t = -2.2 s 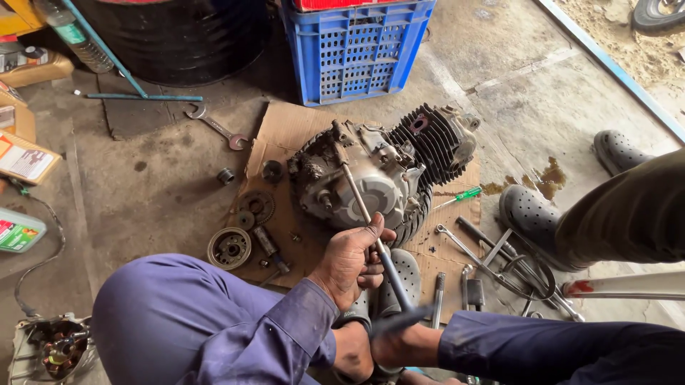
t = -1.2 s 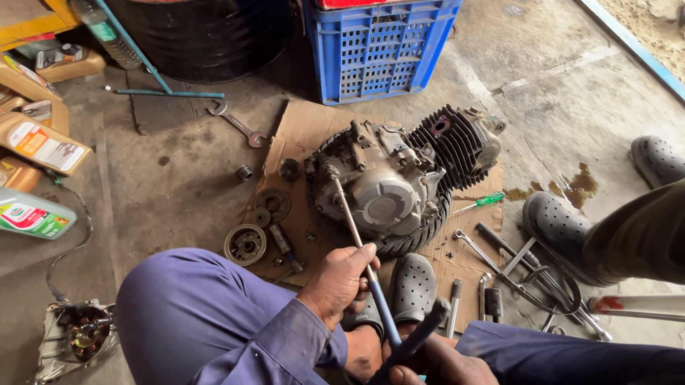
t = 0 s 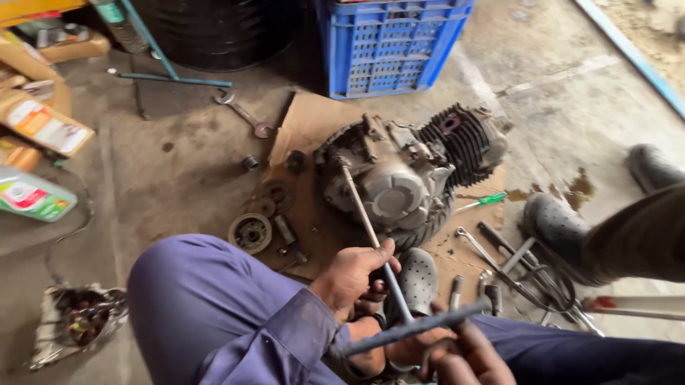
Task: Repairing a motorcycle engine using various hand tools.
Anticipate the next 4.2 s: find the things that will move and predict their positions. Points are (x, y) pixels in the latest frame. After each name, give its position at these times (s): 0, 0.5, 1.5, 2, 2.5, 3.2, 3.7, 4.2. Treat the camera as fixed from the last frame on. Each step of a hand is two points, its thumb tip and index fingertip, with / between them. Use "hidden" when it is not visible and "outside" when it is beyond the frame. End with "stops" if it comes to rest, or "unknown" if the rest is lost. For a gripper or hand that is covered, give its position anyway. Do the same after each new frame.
blue T-handle socket wrench: (381, 257) (376, 257) (379, 256) (372, 259) (373, 266) (364, 275) stops
left hand: (386, 240)/(391, 270) (379, 230)/(391, 271) (381, 236)/(390, 265) (373, 231)/(382, 269) (381, 250)/(382, 275) (369, 259)/(369, 279) (364, 261)/(363, 279) (366, 256)/(372, 280)

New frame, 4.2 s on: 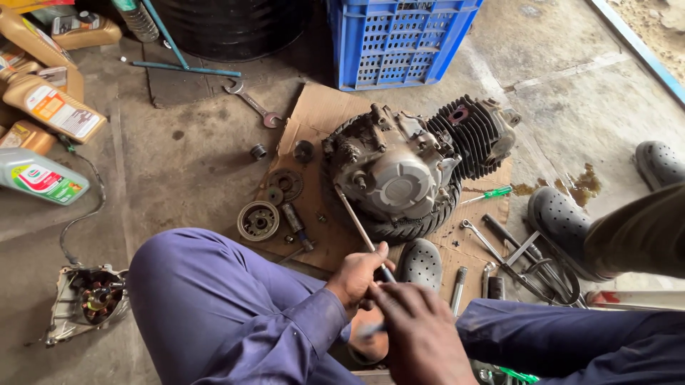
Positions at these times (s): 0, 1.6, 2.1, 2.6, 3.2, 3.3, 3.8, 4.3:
blue T-handle socket wrench: (378, 261) (385, 269) (381, 269) (389, 288) (386, 282) stops
left hand: (381, 244)/(385, 269) (388, 244)/(388, 271) (387, 241)/(386, 273) (398, 282)/(401, 298) (392, 272)/(392, 286) (393, 274)/(392, 288) (389, 274)/(388, 287) (398, 267)/(396, 290)
right hand: (390, 321)/(383, 276) (466, 321)/(425, 319) unknown

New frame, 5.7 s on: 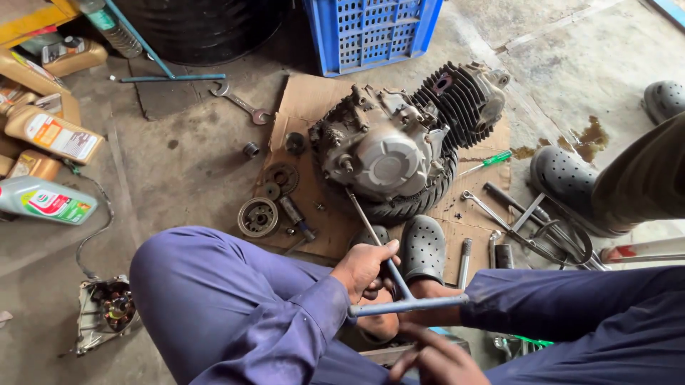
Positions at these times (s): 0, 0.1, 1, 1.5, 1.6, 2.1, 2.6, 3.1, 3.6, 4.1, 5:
blue T-handle socket wrench: (385, 257) (384, 258) (389, 260) (392, 258) (391, 258) (394, 273) (400, 278) (398, 280) (398, 270) stops
left hand: (394, 241)/(394, 263) (393, 243)/(393, 265) (397, 241)/(398, 266) (397, 242)/(400, 264) (395, 240)/(398, 263) (400, 262)/(404, 278) (403, 269)/(408, 281) (406, 269)/(402, 288) (406, 254)/(406, 272) (408, 248)/(409, 272) (408, 248)/(410, 271)
right hand: (415, 366)/(394, 351) (430, 343)/(423, 347) (418, 364)/(394, 356) (436, 343)/(458, 286) (402, 376)/(398, 350) (435, 372)/(434, 374) (436, 364)/(427, 356) (443, 307)/(435, 334) (407, 368)/(396, 343) (423, 355)/(432, 356) (422, 359)/(430, 360)

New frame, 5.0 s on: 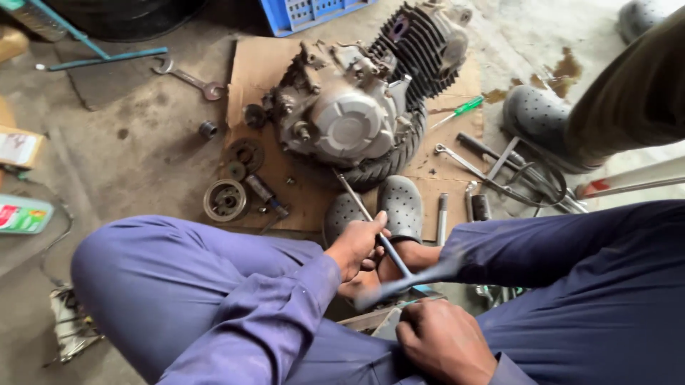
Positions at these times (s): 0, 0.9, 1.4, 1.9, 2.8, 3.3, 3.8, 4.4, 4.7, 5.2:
blue T-handle socket wrench: (380, 235) (382, 233) (379, 232) (381, 231) (401, 232) (398, 234) stops
left hand: (386, 213)/(390, 236) (383, 215)/(387, 237) (384, 213)/(386, 232) (381, 209)/(384, 233) (407, 221)/(407, 239) (403, 225)/(401, 241) (398, 222)/(399, 240) (397, 214)/(401, 234) (399, 219)/(402, 239) (398, 219)/(401, 240)
right hand: (404, 320)/(413, 320) (406, 321)/(413, 325) (423, 295)/(410, 272) (402, 320)/(406, 325) (460, 266)/(457, 265) (411, 291)/(438, 269) (409, 247)/(420, 242) (401, 246)/(395, 248) (395, 252)/(403, 246) (405, 261)/(413, 264)

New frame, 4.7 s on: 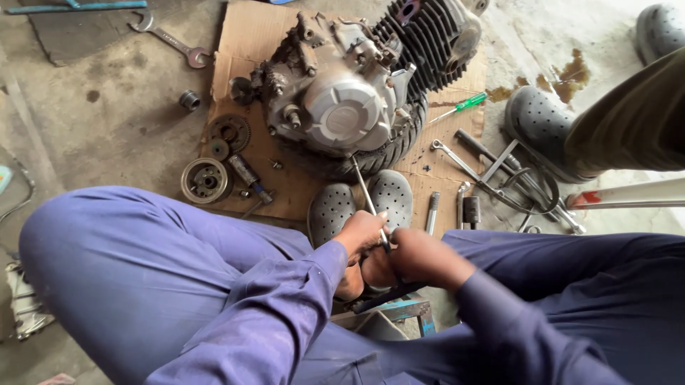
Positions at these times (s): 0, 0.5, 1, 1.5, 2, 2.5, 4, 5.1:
right hand: (379, 246)/(388, 240) (389, 256)/(397, 259) (384, 253)/(387, 254) (379, 248)/(379, 253) (373, 237)/(380, 252) (377, 231)/(377, 245) (381, 250)/(383, 251) (383, 246)/(376, 246)

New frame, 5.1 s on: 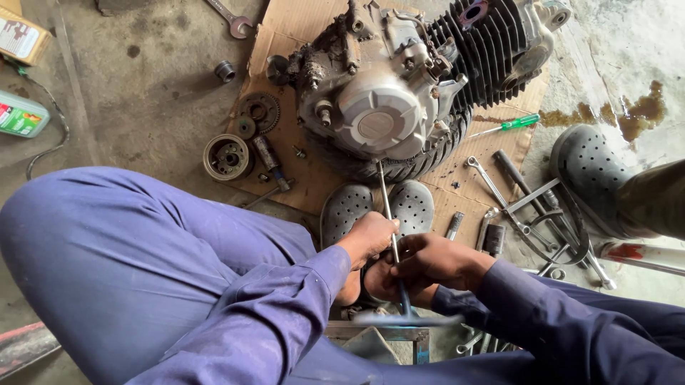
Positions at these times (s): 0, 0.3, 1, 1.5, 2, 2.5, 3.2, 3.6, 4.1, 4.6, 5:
blue T-handle socket wrench: (394, 242) (394, 241) (392, 236) (391, 239) (463, 253) (463, 241) (470, 241) (466, 240) (465, 236) stops
left hand: (399, 221)/(398, 237) (399, 220)/(397, 237) (391, 215)/(394, 230) (388, 195)/(385, 213) (381, 152)/(379, 155) (375, 163)/(376, 169) (346, 150)/(346, 145) (346, 147)/(347, 146) (337, 156)/(346, 160) (313, 126)/(324, 134) (325, 134)/(329, 139)
right hand: (392, 268)/(385, 264) (386, 262)/(384, 264) (395, 260)/(383, 255) (396, 259)/(393, 256) (458, 268)/(453, 261) (461, 254)/(454, 246) (464, 255)/(458, 246) stops

